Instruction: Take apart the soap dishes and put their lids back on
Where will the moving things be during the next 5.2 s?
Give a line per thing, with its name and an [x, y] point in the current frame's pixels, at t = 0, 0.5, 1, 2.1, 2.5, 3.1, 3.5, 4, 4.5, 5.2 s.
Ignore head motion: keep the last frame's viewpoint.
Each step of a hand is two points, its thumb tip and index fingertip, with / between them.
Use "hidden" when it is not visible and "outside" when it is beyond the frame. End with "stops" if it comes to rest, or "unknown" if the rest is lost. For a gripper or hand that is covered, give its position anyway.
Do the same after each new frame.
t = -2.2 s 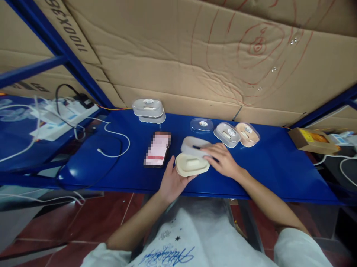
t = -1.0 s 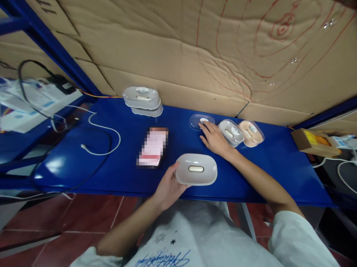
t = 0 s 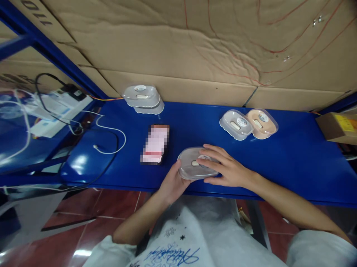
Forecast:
cream soap dish base: [196, 164] [193, 166] [195, 166] [194, 171] [192, 168] [195, 128] [198, 126] stops
gray slotted soap tray: [198, 164] [195, 166] [197, 166] [194, 171] [193, 169] [195, 127] stops
clear lid with sticker: [199, 162] [196, 164] [197, 164] [195, 168] [194, 167] [196, 124] stops
cream soap dish base: [235, 126] [235, 126] [235, 126] [235, 126] [235, 126] [235, 126] [233, 124] [233, 138] [201, 170] [200, 176]
gray slotted soap tray: [235, 125] [235, 125] [235, 125] [235, 125] [235, 125] [235, 125] [232, 123] [233, 135] [201, 168] [205, 159]
clear lid with sticker: [237, 123] [237, 123] [237, 123] [237, 123] [237, 123] [237, 123] [234, 119] [234, 132] [202, 164] [206, 155]
left hand: [181, 157]/[193, 155] [180, 159]/[192, 157] [180, 158]/[194, 157] [173, 160]/[194, 155] [175, 155]/[194, 154] [182, 159]/[191, 152] [187, 162]/[194, 159] [189, 164]/[201, 162] [182, 155]/[200, 155] [188, 160]/[196, 156]
right hand: [205, 179]/[197, 160] [206, 184]/[197, 168] [206, 185]/[196, 168] [207, 185]/[198, 171] [203, 187]/[193, 173] [201, 140]/[195, 125] [231, 134]/[233, 117] [232, 139]/[235, 123] [209, 185]/[203, 159] [215, 166]/[209, 146]

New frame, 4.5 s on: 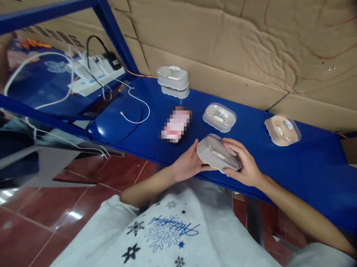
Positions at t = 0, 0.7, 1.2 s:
gray slotted soap tray: [218, 154] [223, 148] [231, 133]
clear lid with sticker: [220, 151] [225, 144] [232, 130]
left hand: [200, 140]/[216, 144] [206, 146]/[213, 144] [206, 153]/[215, 145]
right hand: [221, 172]/[223, 146] [231, 157]/[228, 138] [233, 143]/[235, 127]

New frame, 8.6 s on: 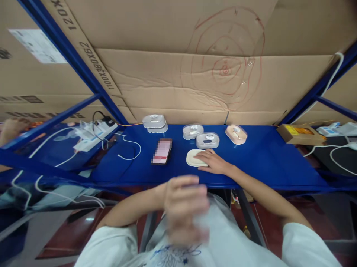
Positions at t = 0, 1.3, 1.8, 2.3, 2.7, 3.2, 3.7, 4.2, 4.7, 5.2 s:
cream soap dish base: [197, 158] [200, 159] [200, 156] [198, 156] [198, 157] [197, 154] [197, 155] [195, 151] [189, 147] [193, 152]
gray slotted soap tray: [208, 141] [210, 141] [211, 141] [201, 144] [200, 144] [203, 140] [207, 138] [207, 136] [207, 130] [195, 143]
clear lid with sticker: [208, 139] [210, 139] [211, 138] [212, 132] [215, 136] stops
right hand: [198, 168]/[194, 157] [208, 150]/[206, 137] [211, 150]/[211, 133] [211, 142]/[212, 129] [214, 142]/[217, 131] [207, 148]/[204, 141] [209, 147]/[204, 140] [199, 165]/[194, 146] [211, 143]/[208, 136] [203, 155]/[196, 149]

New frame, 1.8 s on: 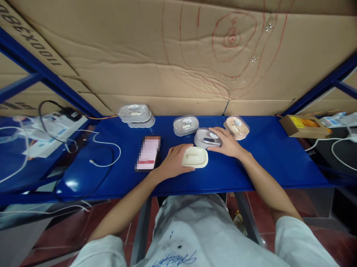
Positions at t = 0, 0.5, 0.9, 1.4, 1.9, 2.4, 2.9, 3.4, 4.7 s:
cream soap dish base: [195, 157] [193, 160] [193, 161] [192, 156] [191, 158] [189, 154] [182, 149] [187, 155] [190, 150]
gray slotted soap tray: [208, 139] [197, 147] [195, 147] [199, 140] [204, 136] [204, 135] [204, 128] [189, 146] [188, 149]
clear lid with sticker: [209, 136] [210, 130] [213, 132] [214, 133] [214, 133] [214, 133] [214, 133] [214, 133] [186, 145]
left hand: [192, 170]/[192, 146] [195, 156]/[190, 135] [194, 154]/[187, 135] [193, 167]/[186, 134] [189, 170]/[188, 140] [172, 136]/[193, 141] [168, 133]/[184, 137] [175, 138]/[190, 140] [178, 136]/[193, 141]
right hand: [208, 150]/[208, 128] [209, 143]/[209, 124] [211, 139]/[214, 125] [204, 150]/[199, 140] [205, 147]/[200, 138] [195, 171]/[188, 149] [208, 142]/[204, 133] [199, 158]/[190, 151] [203, 155]/[194, 149]

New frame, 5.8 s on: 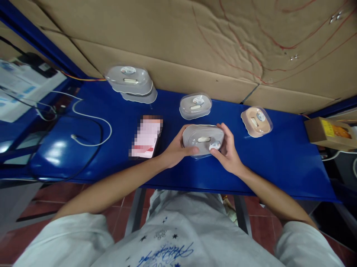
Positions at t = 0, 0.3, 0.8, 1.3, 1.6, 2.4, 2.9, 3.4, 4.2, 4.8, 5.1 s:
cream soap dish base: [203, 140] [204, 141] [208, 139] [201, 137] [203, 127] [201, 122] [201, 122] [201, 122] [201, 122] [203, 143] [210, 143]
gray slotted soap tray: [203, 140] [204, 140] [208, 138] [202, 137] [204, 126] [202, 120] stops
clear lid with sticker: [204, 141] [205, 144] [208, 141] [202, 135] [204, 123] [203, 117] stops
peach slotted soap tray: [257, 122] [257, 122] [257, 122] [257, 122] [257, 122] [220, 146] [203, 150] [204, 151] [237, 135] stops
clear lid with sticker: [258, 119] [258, 119] [258, 119] [258, 119] [258, 119] [224, 144] [240, 123] [249, 121] stops
cream soap dish base: [254, 122] [254, 122] [254, 122] [254, 122] [254, 122] [220, 148] [203, 151] [200, 157] [202, 156] [202, 143] [209, 142]
left hand: [201, 149]/[197, 130] [204, 156]/[198, 132] [204, 154]/[200, 131] [196, 134]/[192, 125] [199, 144]/[194, 120] [197, 135]/[214, 147] [191, 131]/[209, 140] [193, 131]/[211, 142] [193, 135]/[194, 141] [183, 126]/[184, 129] [190, 128]/[194, 132]
right hand: [210, 151]/[222, 125] [207, 151]/[217, 126] [212, 148]/[220, 123] [208, 151]/[208, 129] [207, 136]/[206, 118] [221, 162]/[223, 130] [231, 130]/[240, 113] [204, 164]/[201, 138] [208, 168]/[205, 142] [201, 161]/[200, 141] [206, 157]/[208, 140]

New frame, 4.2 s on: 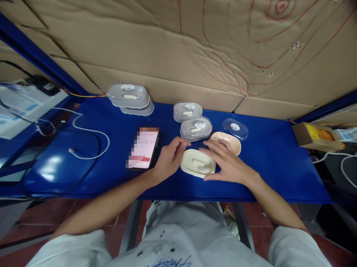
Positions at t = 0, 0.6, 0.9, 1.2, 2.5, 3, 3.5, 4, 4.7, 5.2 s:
cream soap dish base: [197, 163] [198, 151] [205, 150] [200, 161] [198, 154] [197, 152] [197, 155] [209, 144] [230, 127] [230, 127]
gray slotted soap tray: [196, 130] [196, 130] [196, 130] [196, 130] [196, 130] [196, 130] [196, 130] [196, 130] [201, 144] [211, 161]
clear lid with sticker: [196, 127] [196, 127] [196, 127] [196, 127] [196, 127] [196, 127] [196, 127] [196, 127] [201, 140] [210, 153]
peach slotted soap tray: [226, 143] [226, 143] [226, 143] [226, 143] [199, 154] [199, 151] [198, 155] [209, 143] [230, 126] [230, 126]
clear lid with sticker: [235, 129] [235, 129] [235, 129] [235, 129] [233, 124] [200, 150] [200, 153] [211, 141] [231, 123] [231, 123]
cream soap dish base: [197, 163] [198, 151] [205, 150] [200, 161] [198, 154] [197, 152] [197, 155] [209, 144] [230, 127] [230, 127]
left hand: [187, 143]/[189, 149] [179, 136]/[180, 138] [185, 137]/[189, 140] [196, 149]/[203, 152] [188, 139]/[199, 142] [190, 140]/[200, 142] [191, 142]/[201, 144] [194, 148]/[202, 141] [197, 161]/[195, 142] [203, 176]/[199, 140]
right hand: [204, 175]/[200, 150] [197, 168]/[195, 149] [202, 164]/[203, 147] [209, 158]/[208, 137] [230, 136]/[237, 119] [204, 168]/[200, 144] [205, 173]/[203, 141] [213, 158]/[217, 131] [206, 162]/[204, 137] [213, 165]/[209, 140]

